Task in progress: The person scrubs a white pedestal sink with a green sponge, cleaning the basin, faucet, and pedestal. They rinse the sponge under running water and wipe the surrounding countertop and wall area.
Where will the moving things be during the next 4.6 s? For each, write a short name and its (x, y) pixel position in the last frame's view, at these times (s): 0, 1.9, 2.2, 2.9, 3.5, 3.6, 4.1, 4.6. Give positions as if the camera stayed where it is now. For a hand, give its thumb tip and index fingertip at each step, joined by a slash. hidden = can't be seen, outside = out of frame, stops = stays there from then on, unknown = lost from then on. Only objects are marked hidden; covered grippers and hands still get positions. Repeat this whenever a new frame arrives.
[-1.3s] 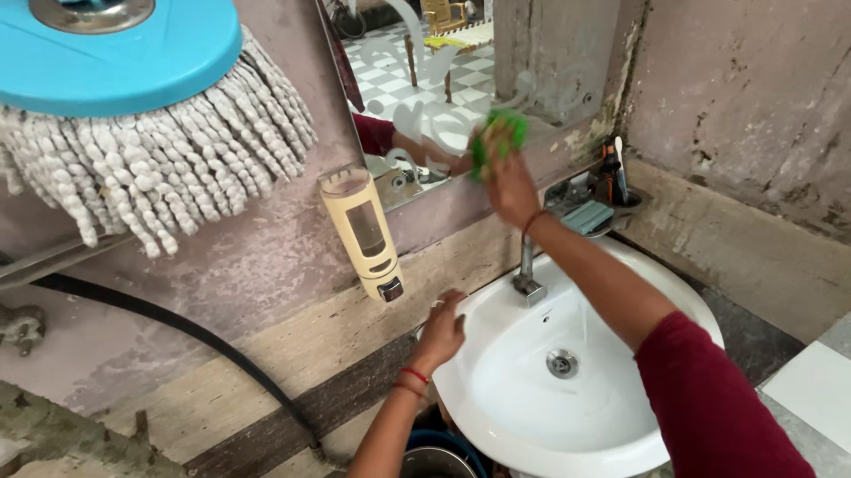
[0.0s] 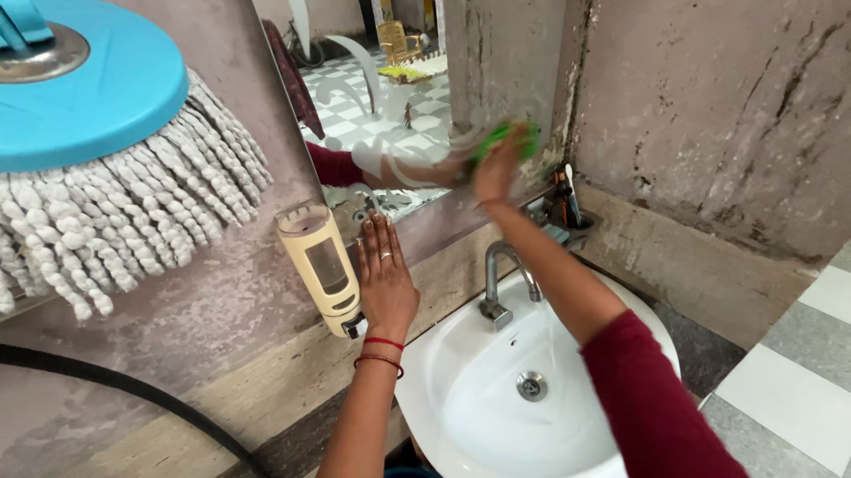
green scrubbing sponge: (508, 141) outside (481, 148) (407, 251) (418, 260) (462, 242) (453, 234) (552, 326)
left hand: (394, 272)/(383, 220) (379, 274)/(367, 227) (384, 269)/(372, 228) (405, 376)/(391, 330) (452, 356)/(453, 315) (443, 357)/(445, 316) (465, 345)/(471, 306) (531, 376)/(537, 355)
right hand: (494, 141)/(516, 119) outside (468, 155)/(497, 141) (403, 259)/(429, 229) (431, 253)/(431, 250) (460, 216)/(462, 213) (446, 243)/(448, 224) (564, 321)/(557, 315)

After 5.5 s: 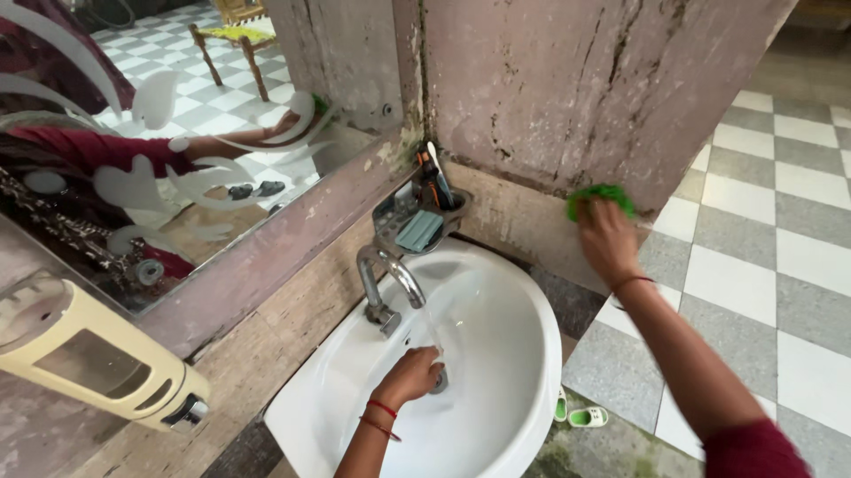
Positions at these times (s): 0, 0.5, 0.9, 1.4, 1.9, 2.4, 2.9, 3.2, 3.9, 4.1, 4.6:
green scrubbing sponge: (598, 200) (513, 175) (589, 199) (463, 160) (560, 92) (509, 180) (511, 194) (528, 241) (473, 301) (453, 322) (429, 360)
left hand: (440, 365)/(437, 358) (451, 357)/(449, 347) (436, 362)/(437, 352) (432, 371)/(426, 377) (445, 355)/(444, 353) (453, 349)/(454, 340) (451, 359)/(454, 356) (443, 362)/(445, 357) (445, 347)/(426, 323) (453, 321)/(450, 311) (397, 375)/(389, 357)
right hand: (586, 222)/(582, 206) (495, 199)/(498, 193) (569, 212)/(565, 202) (454, 174)/(452, 160) (543, 122)/(530, 108) (506, 211)/(488, 191) (509, 226)/(499, 207) (525, 271)/(520, 262) (421, 324)/(420, 322) (441, 320)/(437, 309) (424, 349)/(417, 342)

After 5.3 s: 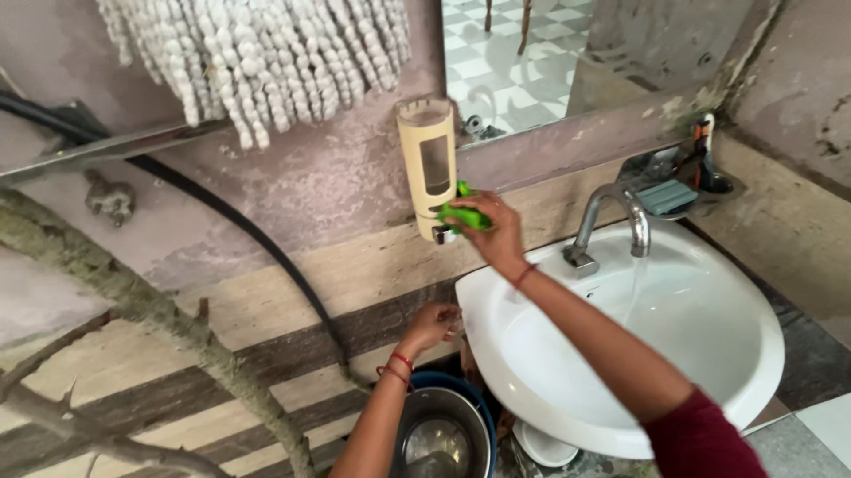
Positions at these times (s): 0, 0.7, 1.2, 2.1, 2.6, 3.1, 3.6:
green scrubbing sponge: (464, 214) (390, 160) (450, 247) (593, 310) (636, 325) (622, 318) (525, 207)
left hand: (460, 316)/(464, 313) (459, 306)/(464, 307) (457, 306)/(464, 306) (534, 317)/(542, 313) (644, 318)/(638, 306) (623, 287)/(649, 283) (461, 199)/(467, 176)
right hand: (447, 218)/(452, 197) (421, 192)/(397, 188) (474, 264)/(459, 253) (587, 301)/(581, 289) (640, 303)/(641, 286) (618, 313)/(614, 314) (551, 226)/(546, 201)

